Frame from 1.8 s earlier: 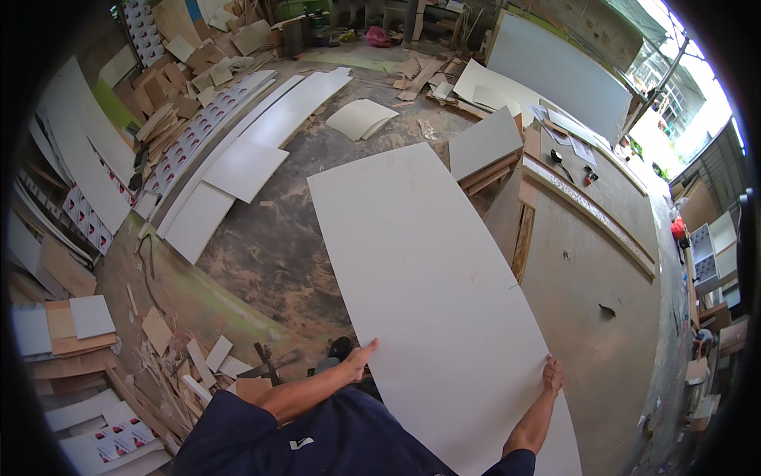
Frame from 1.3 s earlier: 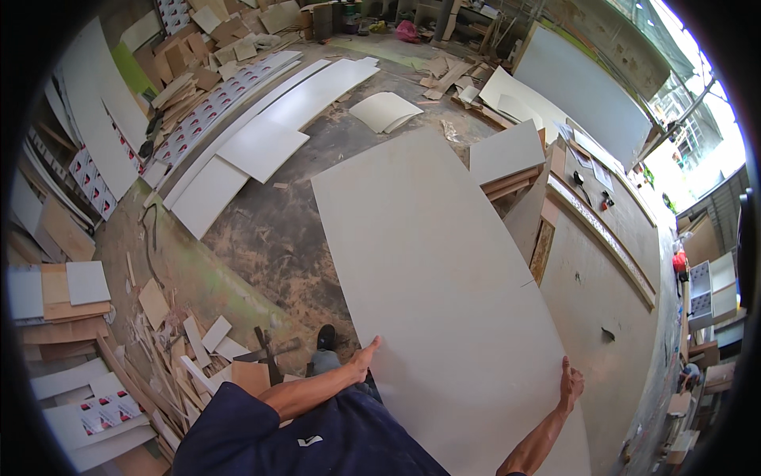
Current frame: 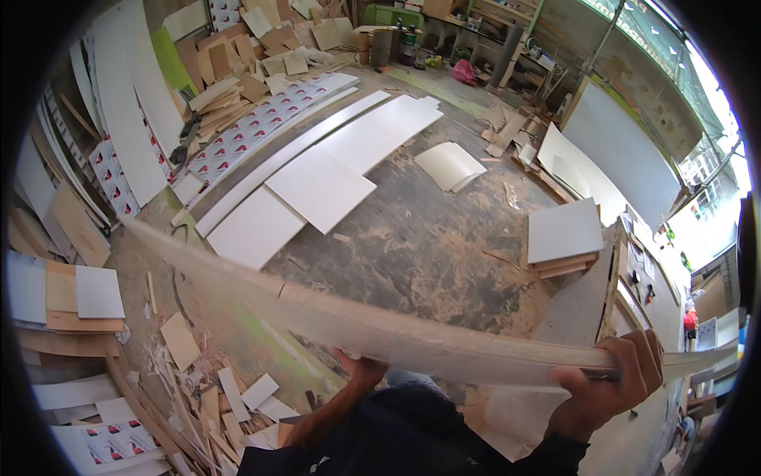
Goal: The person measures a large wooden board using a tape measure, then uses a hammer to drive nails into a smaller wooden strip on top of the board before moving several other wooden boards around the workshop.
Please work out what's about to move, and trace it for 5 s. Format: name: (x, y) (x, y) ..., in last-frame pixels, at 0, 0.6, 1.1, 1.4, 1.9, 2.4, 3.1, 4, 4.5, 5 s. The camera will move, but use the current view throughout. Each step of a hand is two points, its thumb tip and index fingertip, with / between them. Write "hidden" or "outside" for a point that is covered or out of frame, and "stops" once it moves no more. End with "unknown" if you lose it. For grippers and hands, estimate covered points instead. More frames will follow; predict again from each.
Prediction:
large white board: (416, 345) (352, 308) (245, 289) (130, 272) (58, 255) (39, 269) (38, 296) (40, 306) (43, 316) (37, 314)
left hand: (335, 347)/(369, 333) (324, 318)/(325, 311) (234, 325)/(230, 312) (132, 348)/(137, 320) (50, 329)/(54, 325) unknown
right hand: (540, 371)/(608, 358) (444, 212)/(486, 166) (238, 149)/(267, 109) (132, 129)/(161, 103) (82, 136)/(94, 135) (58, 179)/(66, 183) (55, 216)/(53, 231) (62, 242)/(62, 253) (62, 258)/(65, 266) (72, 270)/(76, 274)

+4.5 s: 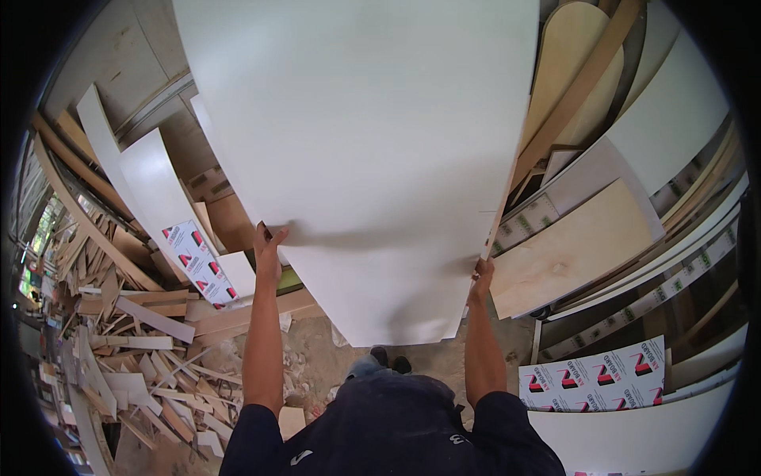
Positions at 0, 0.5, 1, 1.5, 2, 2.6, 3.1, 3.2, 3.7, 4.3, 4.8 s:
large white board: (369, 167) (372, 141) (375, 125) (388, 130) (391, 201) stops
left hand: (288, 228)/(279, 214) (303, 207)/(300, 192) (309, 195)/(305, 177) (308, 222)/(308, 217) (326, 422)/(327, 420) (317, 458)/(314, 452) outside outside outside outside outside
right hand: (492, 261)/(479, 256) (454, 290)/(447, 293) (458, 373)/(457, 379) (435, 325)/(437, 315) (424, 468)/outside outside outside outside (218, 460)/(220, 460) outside outside

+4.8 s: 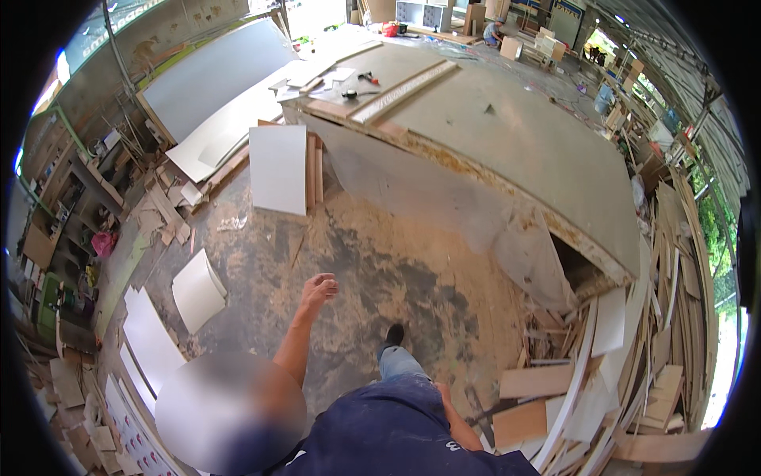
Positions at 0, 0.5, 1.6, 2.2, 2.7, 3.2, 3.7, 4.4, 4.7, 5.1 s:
black tape measure: (350, 94) (350, 94) (423, 166) (422, 387) outside hidden hidden hidden hidden hidden
left hand: (336, 278)/(339, 275) (341, 146)/(342, 146) (414, 190)/(425, 178) (403, 356)/(421, 373) outside outside unknown
right hand: (433, 387)/(434, 388) (429, 279)/(427, 282) (409, 222)/(420, 228) (417, 370)/(427, 380) outside outside outside outside unknown

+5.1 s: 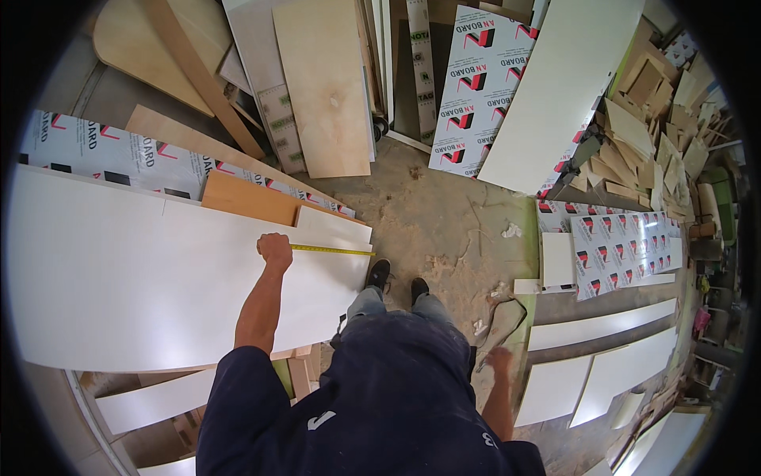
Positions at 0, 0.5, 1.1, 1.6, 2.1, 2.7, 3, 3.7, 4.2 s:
black tape measure: (277, 246) (264, 246) (178, 221) (141, 211) (143, 209) (140, 203) stops
left hand: (278, 251)/(277, 249) (268, 248)/(267, 248) (184, 221)/(184, 221) (147, 209)/(147, 209) (149, 207)/(148, 207) stops
right hand: (492, 346)/(488, 347) (454, 323)/(451, 323) (450, 322)/(450, 324) (441, 301)/(439, 301) (443, 309)/(441, 310) (436, 306)/(436, 307) stops

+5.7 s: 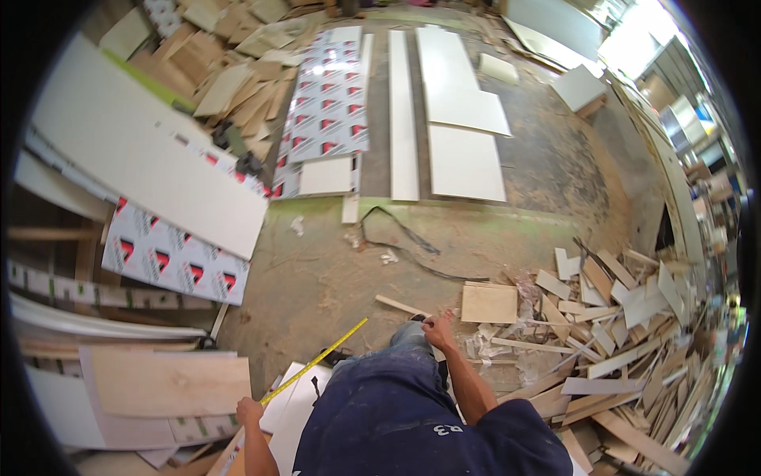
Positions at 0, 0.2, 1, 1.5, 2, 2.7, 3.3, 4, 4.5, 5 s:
black tape measure: (253, 408) (279, 350) (432, 233) (539, 169) (588, 149) (613, 111) (618, 107) (624, 103) (625, 101) (627, 97)
left hand: (256, 404)/(251, 405) (282, 349)/(278, 349) (432, 235)/(426, 237) (536, 171)/(533, 175) (584, 148)/(582, 153) (611, 112)/(610, 114) (616, 109)/(614, 111) (625, 109)/(620, 108) (626, 107)/(621, 106) (627, 102)/(624, 101)
right hand: (424, 326)/(424, 322) (473, 306)/(470, 289) (692, 195)/(693, 183) (673, 159)/(670, 150) (628, 157)/(626, 155) (628, 141)/(627, 140) (629, 127)/(628, 128) (636, 132)/(635, 134) (634, 134)/(632, 136) (640, 128)/(641, 132)

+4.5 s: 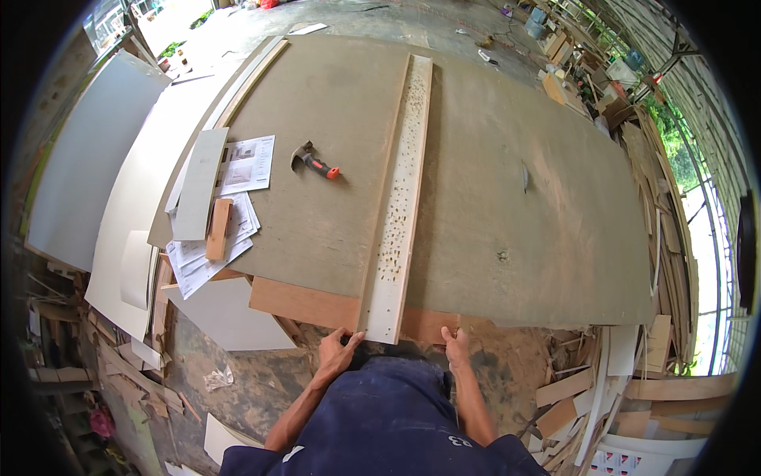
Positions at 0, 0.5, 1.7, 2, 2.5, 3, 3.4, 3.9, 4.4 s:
black tape measure: (344, 340) (326, 327) (335, 251) stops
claw hammer with black and red handle: (315, 162) (315, 162) (397, 225) (408, 249) (397, 266) (437, 176) (446, 128) (435, 167) (427, 101)
left hand: (361, 335)/(351, 340) (344, 321)/(331, 319) (405, 288)/(368, 253) (402, 288)/(366, 254) (396, 289)/(365, 254) (413, 230)/(402, 207) (412, 234)/(402, 213) (412, 236)/(403, 213) (412, 241)/(402, 217)
right hand: (445, 328)/(445, 329) (447, 310)/(458, 311) (394, 247)/(401, 243) (410, 277)/(417, 260) (403, 283)/(410, 271) (434, 188)/(438, 194) (441, 147)/(447, 143) (429, 183)/(438, 184) (424, 110)/(431, 118)

